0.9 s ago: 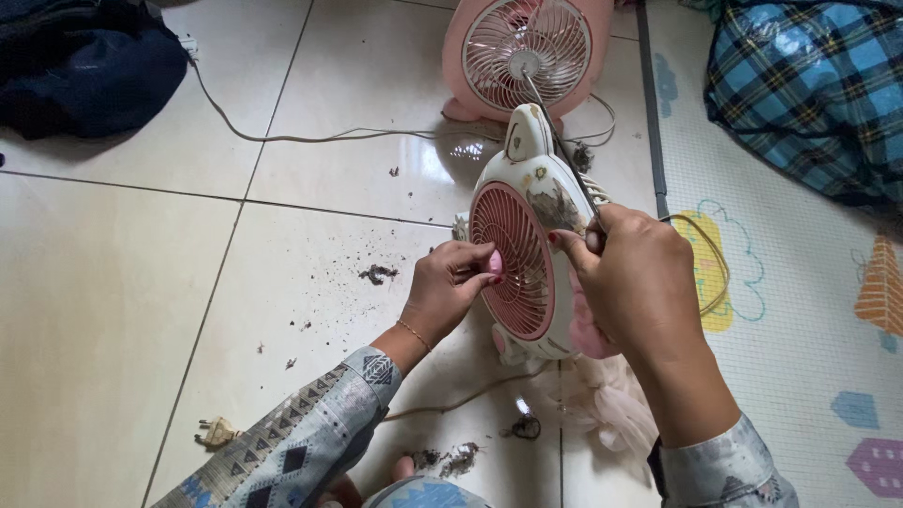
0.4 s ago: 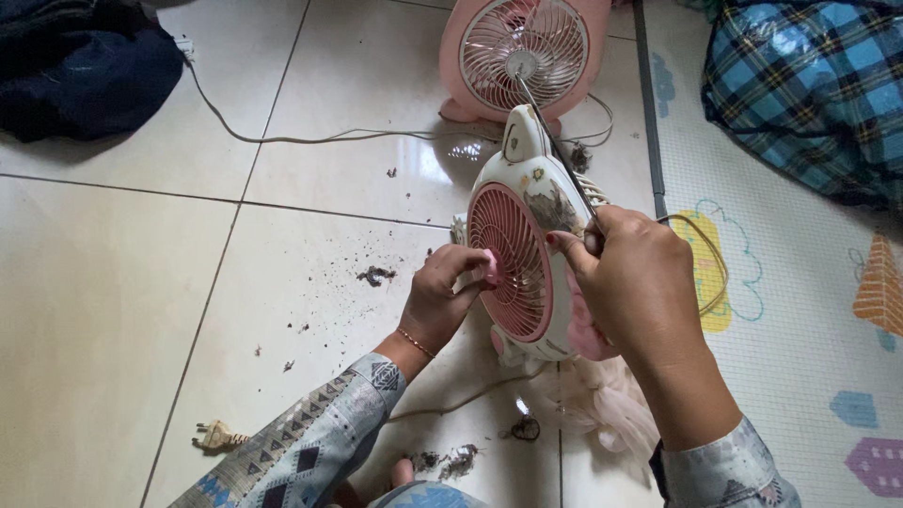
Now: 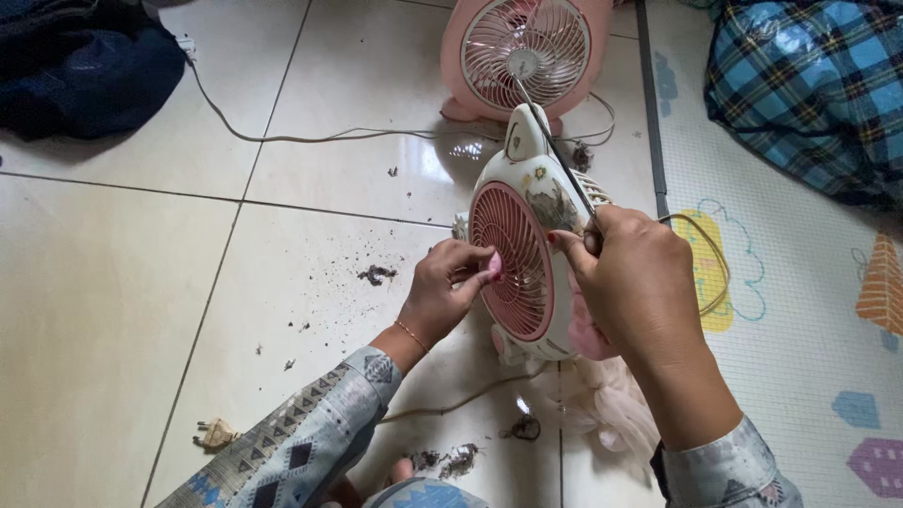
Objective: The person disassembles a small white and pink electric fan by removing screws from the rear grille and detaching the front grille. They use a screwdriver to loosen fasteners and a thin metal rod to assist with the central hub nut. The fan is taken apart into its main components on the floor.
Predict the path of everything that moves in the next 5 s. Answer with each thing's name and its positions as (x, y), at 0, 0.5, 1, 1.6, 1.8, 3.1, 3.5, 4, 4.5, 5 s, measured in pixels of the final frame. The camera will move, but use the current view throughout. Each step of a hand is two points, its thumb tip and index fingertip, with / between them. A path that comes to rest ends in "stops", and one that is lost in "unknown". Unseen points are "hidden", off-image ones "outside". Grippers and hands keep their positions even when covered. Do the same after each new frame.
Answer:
left hand: (493, 278)/(492, 254) (486, 273)/(485, 250) (490, 279)/(490, 259) (484, 284)/(487, 270) (479, 290)/(484, 273) (491, 275)/(488, 248) (489, 274)/(486, 249) (468, 270)/(473, 249) (491, 278)/(483, 248) (492, 281)/(485, 253)

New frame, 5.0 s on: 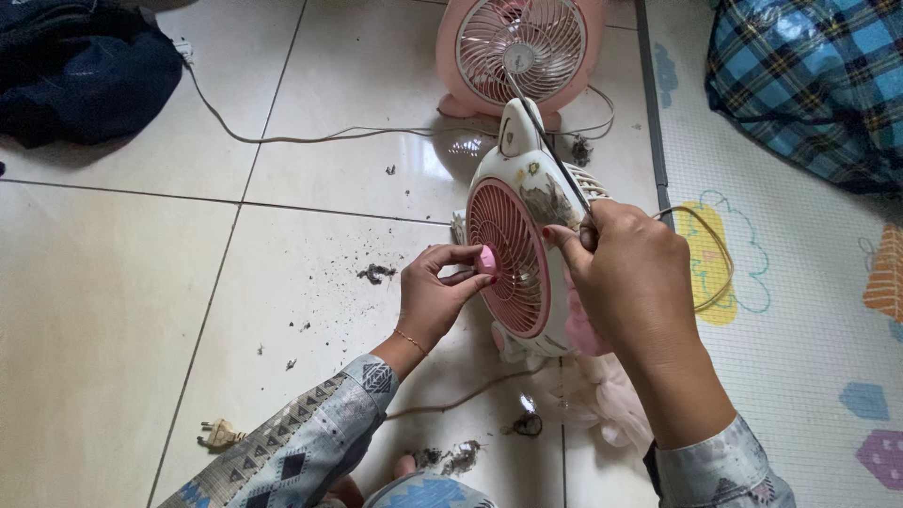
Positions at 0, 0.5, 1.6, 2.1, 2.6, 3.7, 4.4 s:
white and pink cat-shaped fan: (532, 238) (531, 238) (533, 239) (533, 237) (535, 239) (503, 208) (509, 204)
small pink hub cap: (487, 261) (485, 258) (489, 259) (491, 258) (495, 263) (501, 249) (501, 249)
long screwdriver: (560, 165) (556, 165) (562, 166) (562, 165) (565, 171) hidden (562, 311)
left hand: (491, 277)/(484, 249) (478, 281)/(480, 259) (489, 271)/(483, 249) (481, 276)/(486, 253) (495, 280)/(488, 244) (428, 233)/(425, 211) (380, 197)/(370, 173)
right hand: (545, 233)/(589, 250) (544, 234)/(588, 252) (546, 235)/(592, 250) (550, 233)/(595, 249) (542, 283)/(594, 263) (579, 189)/(596, 184) (673, 289)/(681, 276)

